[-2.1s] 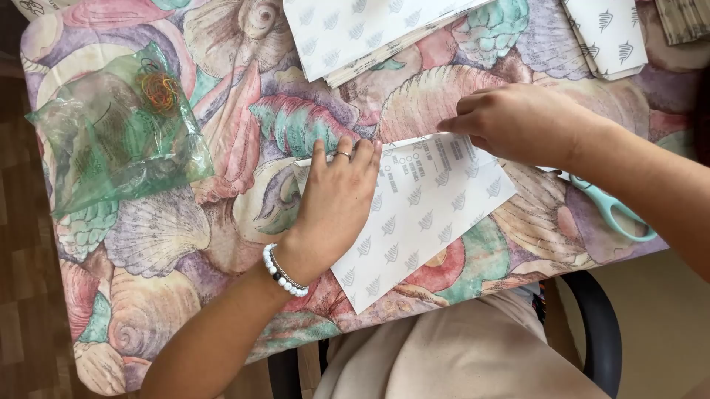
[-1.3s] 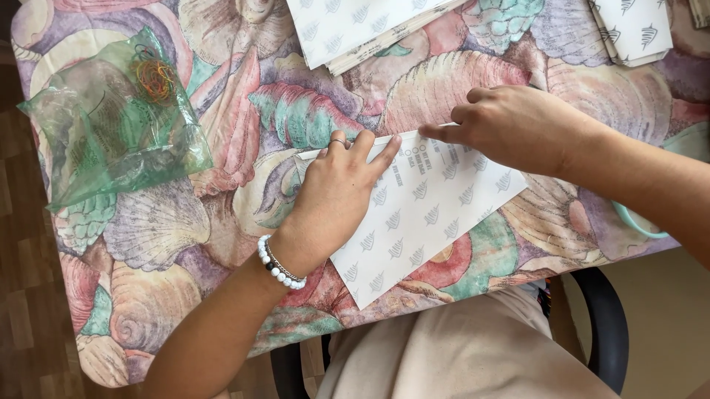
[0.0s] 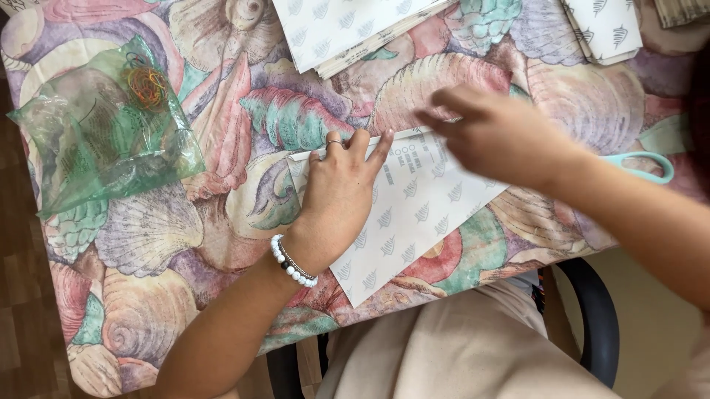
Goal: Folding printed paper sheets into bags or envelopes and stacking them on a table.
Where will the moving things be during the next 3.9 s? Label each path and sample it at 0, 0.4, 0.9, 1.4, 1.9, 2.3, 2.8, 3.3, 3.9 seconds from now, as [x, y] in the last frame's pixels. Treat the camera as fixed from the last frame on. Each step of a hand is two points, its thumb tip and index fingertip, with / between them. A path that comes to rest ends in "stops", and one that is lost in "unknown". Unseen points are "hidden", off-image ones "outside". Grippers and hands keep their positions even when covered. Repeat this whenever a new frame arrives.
white leaf-print paper sheet: [397, 205] [390, 206] [399, 201] [406, 195] [426, 110] [419, 188] [438, 167] [420, 148] [434, 143]
left hand: [356, 174]/[387, 130] [332, 185]/[356, 148] [423, 154]/[414, 111] [413, 150]/[411, 131] [355, 128]/[357, 114] [245, 264]/[252, 129] [333, 169]/[339, 153] [310, 165]/[321, 156] [349, 210]/[355, 207]
right hand: [444, 132]/[412, 117] [455, 143]/[444, 141] [562, 123]/[535, 104] [544, 148]/[548, 106] [455, 147]/[454, 123] [501, 177]/[479, 142] [419, 130]/[404, 118] [395, 227]/[388, 219] [395, 225]/[387, 212]

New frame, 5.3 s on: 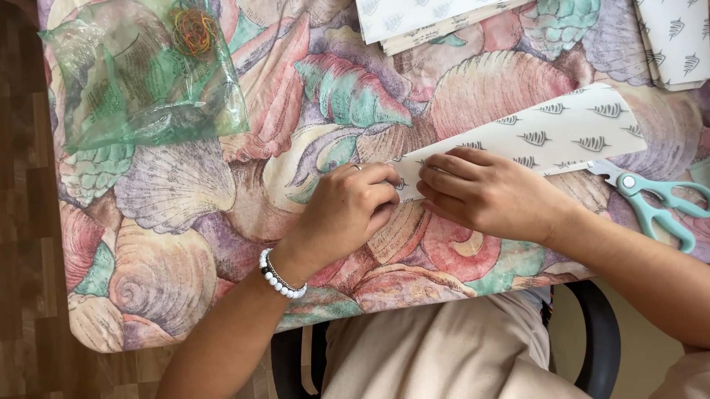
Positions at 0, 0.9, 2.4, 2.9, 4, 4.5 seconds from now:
white leaf-print paper sheet: [521, 139] [504, 146] [490, 148] [494, 151] [495, 149] [500, 144]
left hand: [392, 202]/[391, 207] [398, 203]/[404, 204] [392, 204]/[431, 191] [399, 205]/[431, 194] [403, 203]/[438, 188] [417, 214]/[453, 188]
right hand: [425, 199]/[432, 191] [436, 202]/[433, 198] [555, 179]/[535, 174] [585, 205]/[573, 165] [553, 180]/[546, 170] [500, 190]/[486, 181]

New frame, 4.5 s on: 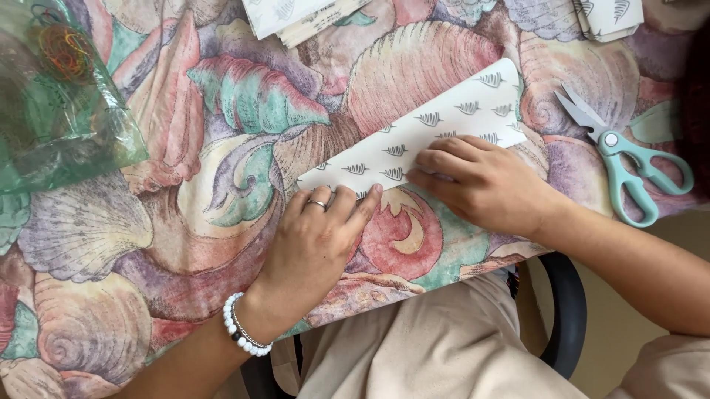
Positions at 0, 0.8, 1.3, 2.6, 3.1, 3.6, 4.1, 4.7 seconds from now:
left hand: [345, 220]/[379, 187] [326, 214]/[375, 186] [321, 217]/[374, 186] [347, 206]/[375, 185] [349, 209]/[377, 186] [345, 208]/[372, 186] [341, 207]/[374, 180] [293, 219]/[341, 173]
right hand: [427, 183]/[412, 174] [475, 161]/[471, 152] [475, 155]/[473, 152] [465, 167]/[462, 156] [369, 165]/[358, 141] [474, 76]/[484, 71] [459, 172]/[443, 168] [440, 175]/[424, 139]

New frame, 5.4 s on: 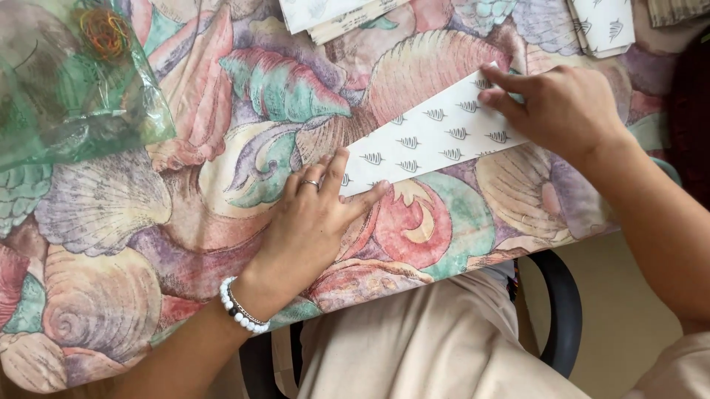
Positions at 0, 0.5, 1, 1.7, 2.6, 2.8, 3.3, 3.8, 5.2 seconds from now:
white leaf-print paper sheet: [427, 133] [434, 130] [440, 118] [430, 131] [427, 127] [427, 128] [476, 46] outside outside
left hand: [316, 206]/[391, 182] [341, 211]/[389, 176] [344, 197]/[357, 159] [334, 206]/[380, 177] [363, 171]/[356, 121] [367, 157]/[355, 130] [428, 113]/[429, 106] [536, 28]/[500, 7] outside
right hand: [485, 95]/[489, 72] [460, 169]/[447, 164] [378, 180]/[361, 139] [480, 82]/[489, 67] [491, 156]/[483, 157] [493, 159]/[485, 159] [531, 148]/[577, 90] outside outside

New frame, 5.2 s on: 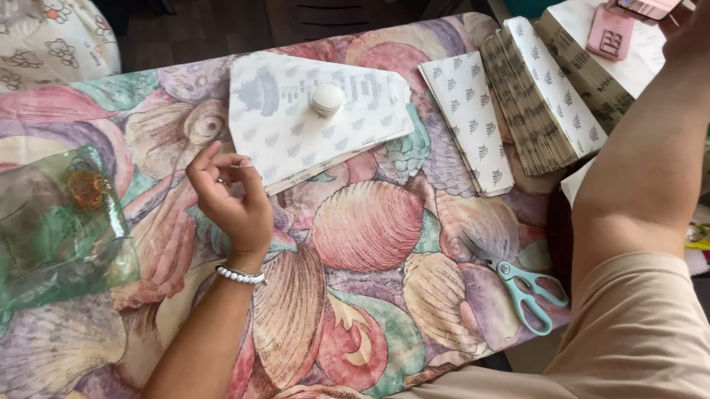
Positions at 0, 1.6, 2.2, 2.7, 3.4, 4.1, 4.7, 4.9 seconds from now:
left hand: [241, 162]/[219, 146] [280, 164]/[268, 148] [298, 189]/[278, 141] [305, 203]/[301, 174] [286, 171]/[297, 171] [288, 177]/[292, 173] [288, 169]/[290, 164] [288, 169]/[290, 164]
right hand: [666, 31]/outside [528, 43]/outside [305, 182]/[299, 178] [321, 151]/[316, 122] [317, 168]/[307, 165] [324, 157]/[317, 157] [306, 170]/[300, 156] [304, 171]/[299, 162]

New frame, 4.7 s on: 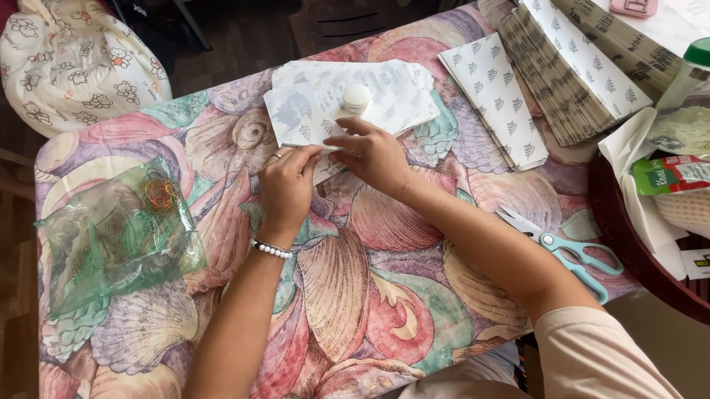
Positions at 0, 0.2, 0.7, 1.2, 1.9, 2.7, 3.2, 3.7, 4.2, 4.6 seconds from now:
bunch of unfolded printed paper sheets: [344, 105] [344, 104] [348, 104] [348, 104] [336, 130] [265, 143] [281, 203] [295, 206] [318, 196] [316, 188]
left hand: [319, 155]/[321, 150] [319, 155]/[321, 150] [306, 149]/[295, 131] [316, 152]/[289, 127] [263, 130]/[265, 141] [207, 142]/[195, 131] [221, 221]/[200, 204] [223, 227]/[221, 223] [229, 232]/[231, 220] [232, 237]/[242, 235]
right hand: [335, 155]/[328, 143] [334, 156]/[328, 148] [336, 152]/[338, 146] [335, 144]/[337, 141] [325, 185]/[316, 185] [346, 95]/[353, 61] [362, 203]/[378, 137] [386, 202]/[408, 140] [389, 201]/[418, 133] [397, 197]/[425, 142]

